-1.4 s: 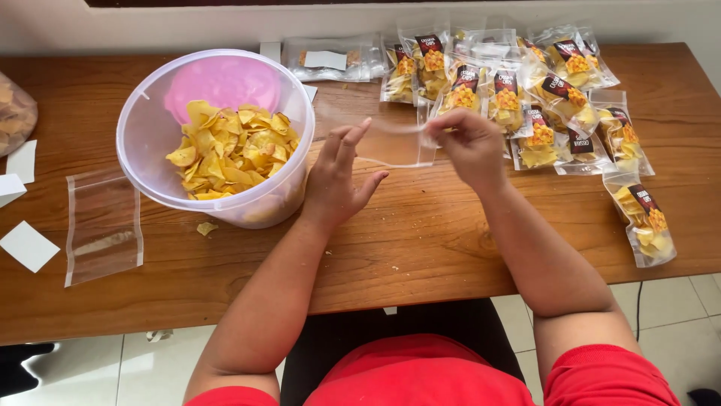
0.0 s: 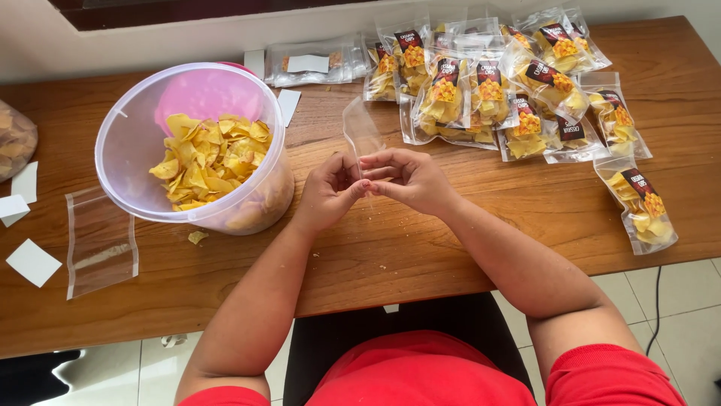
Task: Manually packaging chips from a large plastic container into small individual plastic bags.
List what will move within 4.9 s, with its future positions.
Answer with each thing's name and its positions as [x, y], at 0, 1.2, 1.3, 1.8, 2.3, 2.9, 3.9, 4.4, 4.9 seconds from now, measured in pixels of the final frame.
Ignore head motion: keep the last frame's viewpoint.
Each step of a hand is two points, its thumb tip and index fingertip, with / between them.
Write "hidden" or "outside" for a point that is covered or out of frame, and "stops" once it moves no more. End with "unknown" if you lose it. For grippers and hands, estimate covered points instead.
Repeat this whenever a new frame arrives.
small clear zip bag: [363, 141] [375, 141] [377, 140] [364, 143] [354, 164] [358, 168] [368, 186] [369, 186] [368, 173]
left hand: [369, 180]/[358, 179] [370, 186]/[363, 195] [372, 188]/[364, 197] [378, 193]/[370, 201] [390, 187]/[376, 143] [387, 182]/[385, 151] [391, 209]/[382, 153] [413, 212]/[403, 161] [380, 185]/[367, 138]
right hand: [369, 191]/[364, 161] [372, 186]/[368, 150] [370, 185]/[369, 150] [371, 176]/[373, 149] [374, 181]/[398, 160] [373, 196]/[383, 182] [379, 208]/[383, 186] [372, 202]/[378, 184] [381, 199]/[384, 161]

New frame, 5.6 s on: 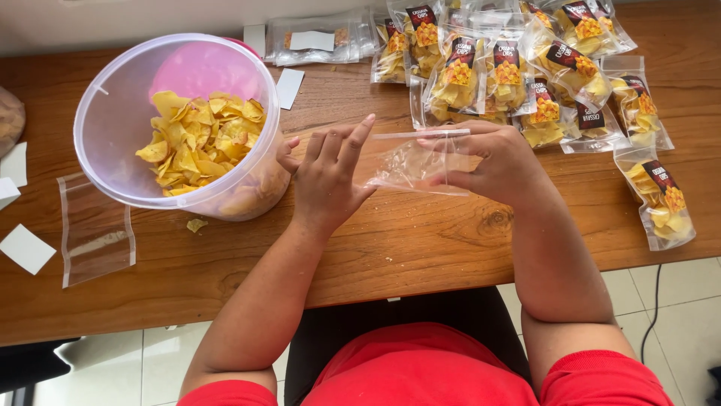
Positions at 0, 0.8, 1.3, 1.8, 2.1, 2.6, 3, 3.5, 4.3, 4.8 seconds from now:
small clear zip bag: [403, 161] [378, 182] [343, 190] [342, 194] [376, 198] [375, 200] [377, 198] [367, 192] [375, 196] [358, 185]
left hand: [377, 178]/[370, 119] [422, 216]/[400, 149] [389, 228]/[340, 153] [380, 250]/[344, 146] [400, 222]/[359, 140] [398, 226]/[364, 157] [398, 227]/[365, 154] [398, 228]/[363, 144] [396, 225]/[368, 159] [392, 238]/[356, 148]
right hand: [424, 181]/[426, 147] [387, 197]/[390, 183] [405, 216]/[411, 205] [309, 188]/[309, 172] [199, 184]/[154, 146] [235, 168]/[199, 153] [240, 157]/[219, 155] [249, 165]/[212, 142] [254, 161]/[229, 155] [221, 147]/[203, 131]

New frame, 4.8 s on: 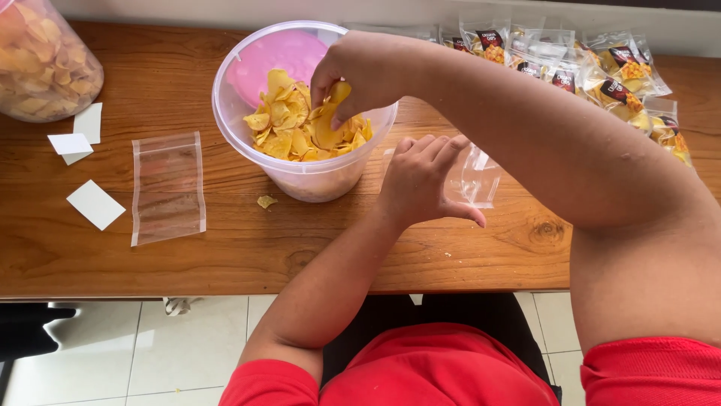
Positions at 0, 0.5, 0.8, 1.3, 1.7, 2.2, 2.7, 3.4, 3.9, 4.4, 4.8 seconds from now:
small clear zip bag: [460, 176] [462, 159] [455, 147] [456, 148] [457, 148] [449, 150] [450, 157] [455, 168] stops
handful of yellow chips: [330, 116] [358, 67] [429, 69] [506, 122] [496, 123] [499, 123] [501, 131] [489, 143] [508, 138] [496, 142] [507, 143]
left hand: [487, 227]/[463, 142] [480, 212]/[457, 129] [479, 186]/[444, 120] [481, 181]/[437, 118] [484, 179]/[438, 120] [482, 176]/[434, 116] [484, 185]/[440, 124] [484, 184]/[454, 123] [487, 186]/[457, 116] stops
right hand: [337, 126]/[320, 111] [354, 69]/[345, 51] [428, 61]/[415, 50] [494, 116]/[500, 108] [485, 110]/[483, 112] [492, 110]/[481, 111] [493, 118]/[484, 124] [481, 135]/[471, 137] [492, 134]/[500, 134] [480, 139]/[486, 131] [486, 142]/[495, 144]

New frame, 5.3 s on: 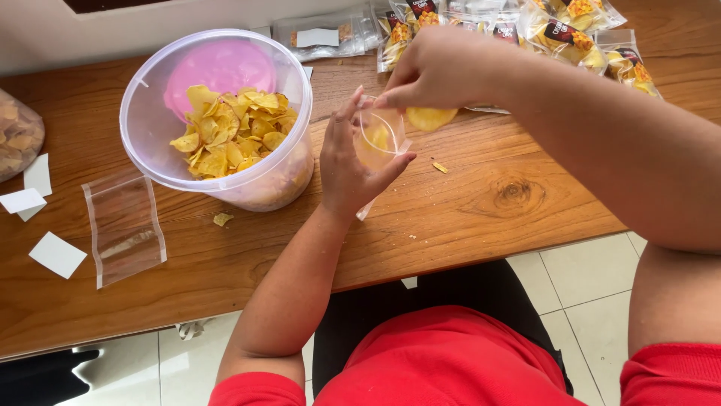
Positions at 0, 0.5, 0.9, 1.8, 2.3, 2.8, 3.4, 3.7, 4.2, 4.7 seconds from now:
small clear zip bag: [376, 144] [357, 143] [376, 144] [374, 145] [377, 145] [405, 173] [336, 185] [336, 183] [385, 169] [387, 145]
handful of yellow chips: [428, 115] [462, 173] [455, 127] [388, 111] [368, 159] [341, 164] [330, 182] [331, 181] [322, 176] hidden
handful of yellow chips: hidden hidden hidden hidden hidden hidden hidden hidden [246, 127] [269, 79]
small chip fragment: [440, 167] [436, 164] [422, 113] hidden hidden hidden hidden hidden hidden hidden
left hand: [413, 154]/[358, 93] [387, 172]/[343, 93] [415, 168]/[360, 92] [416, 158]/[354, 98] [417, 156]/[361, 98] [443, 203]/[418, 143] [435, 192]/[416, 135] [433, 194]/[413, 136] [428, 194]/[405, 129] [419, 168]/[378, 103]
right hand: [375, 103]/[396, 109] [436, 173]/[448, 162] [426, 125]/[433, 121] [375, 102]/[383, 88] [363, 128]/[404, 134] [286, 121]/[284, 107] [256, 173]/[231, 173] [243, 156]/[233, 171] [254, 125]/[235, 111] [271, 72]/[268, 50]

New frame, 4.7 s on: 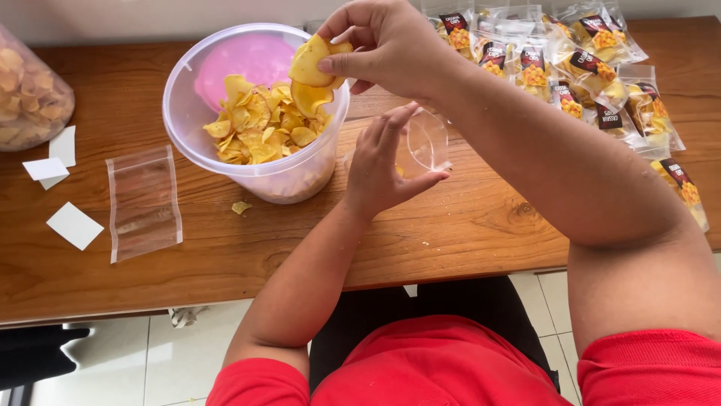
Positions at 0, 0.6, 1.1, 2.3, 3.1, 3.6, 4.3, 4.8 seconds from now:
small clear zip bag: [419, 149] [410, 145] [410, 167] [406, 162] [411, 182] [414, 189] [399, 177] [426, 152]
handful of yellow chips: [317, 73] [427, 75] [444, 107] [420, 141] [412, 170] [415, 177] [402, 172] [426, 149]
left hand: [447, 174]/[416, 108] [442, 163]/[397, 103] [422, 182]/[426, 118] [420, 172]/[426, 110] [394, 159]/[418, 130] [405, 155]/[422, 160] [399, 152]/[389, 96] [417, 142]/[407, 101]
right hand: [320, 67]/[319, 45] [434, 77]/[444, 54] [450, 110]/[449, 87] [434, 194]/[413, 158] [419, 196]/[403, 140] [417, 191]/[408, 147] [425, 152]/[426, 115] [435, 143]/[434, 97]

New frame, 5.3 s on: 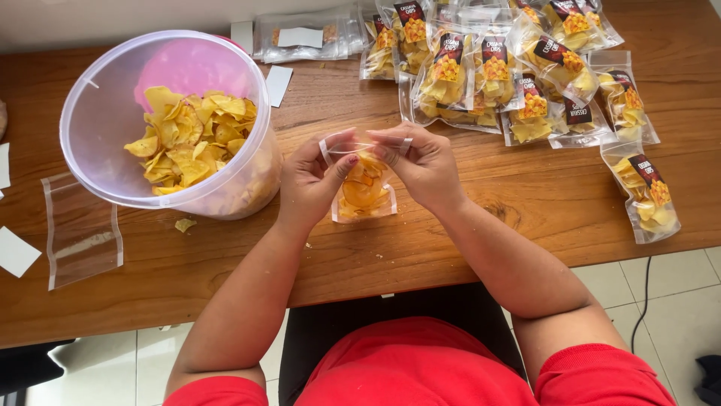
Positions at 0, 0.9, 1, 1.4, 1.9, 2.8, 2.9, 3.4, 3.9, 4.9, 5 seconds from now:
small clear zip bag: [364, 178] [364, 198] [373, 199] [372, 201] [376, 199] [368, 152] [355, 140] [363, 139] [364, 132] [515, 55] [509, 55]
handful of yellow chips: [364, 175] [365, 192] [372, 196] [370, 198] [373, 195] [368, 144] [356, 131] [363, 133] [364, 127] [519, 49] [510, 49]
left hand: [357, 159]/[353, 134] [353, 166]/[365, 165] [362, 168]/[370, 169] [356, 162]/[366, 167] [355, 162]/[353, 177] [338, 140]/[338, 166] [326, 133]/[328, 160] [344, 145]/[342, 158] [344, 142]/[344, 165] [359, 158]/[366, 154] [360, 162]/[367, 156]
right hand: [373, 149]/[372, 135] [371, 167]/[380, 163] [371, 164]/[381, 167] [366, 167]/[375, 166] [368, 167]/[379, 169] [393, 122]/[392, 131] [378, 142]/[380, 146] [380, 134]/[386, 138] [387, 129]/[393, 134] [507, 69]/[546, 53] [512, 64]/[549, 46]

